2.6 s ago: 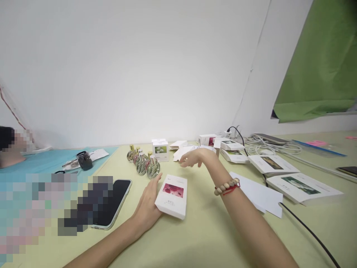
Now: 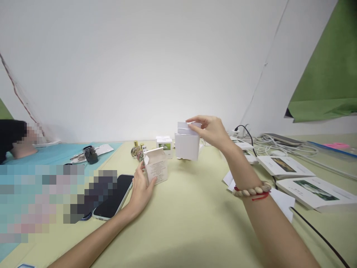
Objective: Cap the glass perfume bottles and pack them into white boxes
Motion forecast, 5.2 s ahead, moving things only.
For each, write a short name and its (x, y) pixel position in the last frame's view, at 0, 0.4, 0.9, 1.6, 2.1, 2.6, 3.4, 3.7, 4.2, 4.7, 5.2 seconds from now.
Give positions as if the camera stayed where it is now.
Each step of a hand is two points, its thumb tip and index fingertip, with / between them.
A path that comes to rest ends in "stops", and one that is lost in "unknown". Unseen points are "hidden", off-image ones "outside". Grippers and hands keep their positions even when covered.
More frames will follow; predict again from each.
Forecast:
white perfume box with pink picture: (156, 167) (151, 170) (151, 158) (154, 156) (152, 155) (147, 160) stops
white cardboard insert: (187, 142) (174, 175) (158, 183) (163, 185) (160, 186) (162, 179) (163, 174) (162, 171) (168, 172) (160, 164) (153, 162)
left hand: (155, 177)/(146, 163) (164, 185)/(150, 167) (154, 182)/(146, 168) (170, 190)/(146, 163) (174, 202)/(146, 164) (178, 209)/(153, 162) (162, 189)/(166, 173) (161, 188)/(168, 177) (159, 189)/(162, 177) (155, 174)/(147, 158) (152, 176)/(147, 162)
right hand: (193, 126)/(188, 124) (173, 152)/(169, 152) (172, 168)/(158, 156) (169, 167)/(170, 171) (158, 166)/(156, 174) (160, 156)/(153, 149) (168, 151)/(156, 152) (165, 160)/(157, 135) (174, 172)/(161, 158) (167, 166)/(153, 152) (158, 166)/(152, 163)

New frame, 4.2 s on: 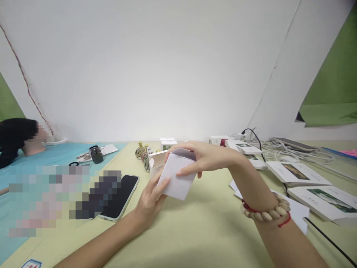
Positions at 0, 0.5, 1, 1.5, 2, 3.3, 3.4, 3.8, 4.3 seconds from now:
white perfume box with pink picture: (157, 162) (157, 162) (157, 162) (157, 162) (157, 162) (157, 162) (157, 162) (161, 175) (165, 180)
white cardboard insert: (177, 175) (168, 166) (163, 164) (163, 166) (168, 167) (167, 167) (168, 167) (170, 150) (170, 154)
left hand: (164, 192)/(169, 179) (161, 176)/(153, 159) (158, 178)/(152, 164) (157, 177)/(145, 159) (156, 177)/(154, 164) (157, 176)/(155, 164) (158, 177)/(156, 164) (160, 175)/(145, 159) (159, 174)/(151, 163)
right hand: (182, 175)/(167, 160) (174, 168)/(159, 154) (166, 168)/(159, 165) (163, 161)/(160, 166) (169, 149)/(167, 160) (168, 169)/(159, 150) (171, 168)/(162, 153) (174, 151)/(170, 138) (174, 157)/(166, 143)

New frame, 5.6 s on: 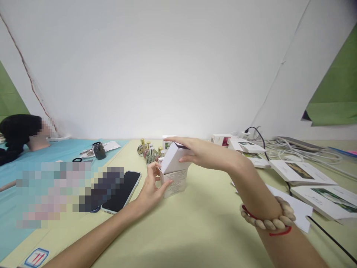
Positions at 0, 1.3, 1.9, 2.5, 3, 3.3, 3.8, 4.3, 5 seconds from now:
white perfume box with pink picture: (175, 182) (176, 179) (176, 180) (157, 197) (162, 217) (165, 229) (174, 220) (171, 221) (168, 223)
white cardboard insert: (175, 159) (177, 166) (176, 168) hidden hidden hidden hidden hidden hidden
left hand: (170, 180)/(161, 168) (168, 182)/(171, 170) (167, 180)/(172, 176) (164, 173)/(172, 185) unknown
right hand: (182, 158)/(167, 139) (179, 161)/(176, 160) (182, 163)/(175, 157) (187, 141)/(184, 140) (170, 156)/(164, 145) (163, 167)/(158, 152) (157, 169)/(165, 150) (164, 163)/(170, 156) (163, 165)/(164, 150)

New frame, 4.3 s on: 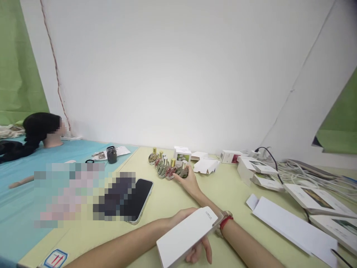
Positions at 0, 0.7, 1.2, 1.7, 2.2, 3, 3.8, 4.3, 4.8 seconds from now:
white perfume box with pink picture: (187, 237) (185, 239) (185, 238) (185, 239) (185, 239) (186, 239) (197, 220) (186, 191) (186, 190)
white cardboard insert: hidden hidden hidden hidden hidden hidden (198, 210) (187, 179) (185, 175)
pink glass perfume bottle with gold cap: (171, 171) (174, 172) (173, 174) (176, 182) (176, 183) (176, 183) (177, 179) (188, 167) (202, 176)
green glass perfume bottle: (182, 170) (182, 171) (182, 170) (186, 173) (185, 170) (172, 173) (174, 170) (174, 170) hidden
left hand: (197, 212)/(201, 263) (196, 210)/(203, 263) (197, 209)/(203, 262) (197, 211)/(202, 263) (196, 210)/(203, 263) (197, 210)/(204, 263) (195, 209)/(184, 201) (184, 188)/(181, 185) (183, 187)/(181, 181)
right hand: (177, 175)/(183, 168) (177, 176)/(179, 162) (171, 181)/(178, 162) (180, 174)/(183, 168) (181, 172)/(183, 166) (179, 178)/(177, 168) (176, 183)/(175, 168) (187, 183)/(183, 172) (202, 179)/(198, 166)

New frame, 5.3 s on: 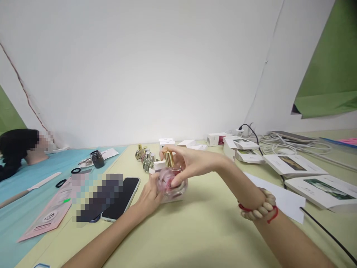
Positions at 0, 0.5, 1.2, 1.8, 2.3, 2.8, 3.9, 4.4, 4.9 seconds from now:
pink glass perfume bottle with gold cap: (171, 179) (166, 160) (168, 165) (170, 167) (168, 170) hidden (170, 170) (170, 171) hidden
right hand: (179, 186)/(164, 162) (168, 164)/(164, 147) (168, 172)/(164, 164) (168, 168)/(172, 171) (175, 163)/(173, 167) (173, 176)/(181, 179) (178, 164)/(175, 165) (178, 170)/(176, 172) (184, 168)/(182, 164)

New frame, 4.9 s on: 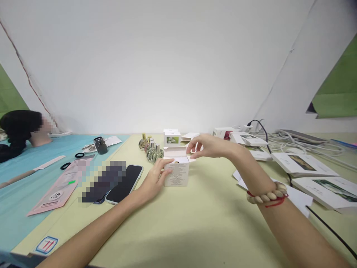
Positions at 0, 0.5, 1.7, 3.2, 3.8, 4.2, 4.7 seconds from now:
left hand: (170, 170)/(174, 161) (169, 170)/(172, 162) (168, 172)/(169, 170) (168, 170)/(172, 166) (171, 173)/(171, 168) (169, 171)/(170, 166) (170, 171)/(170, 165)
right hand: (192, 159)/(189, 155) (190, 161)/(183, 150) (185, 167)/(171, 160) (183, 164)/(170, 157) (181, 164)/(169, 158) (180, 165)/(168, 158) (181, 167)/(169, 161)

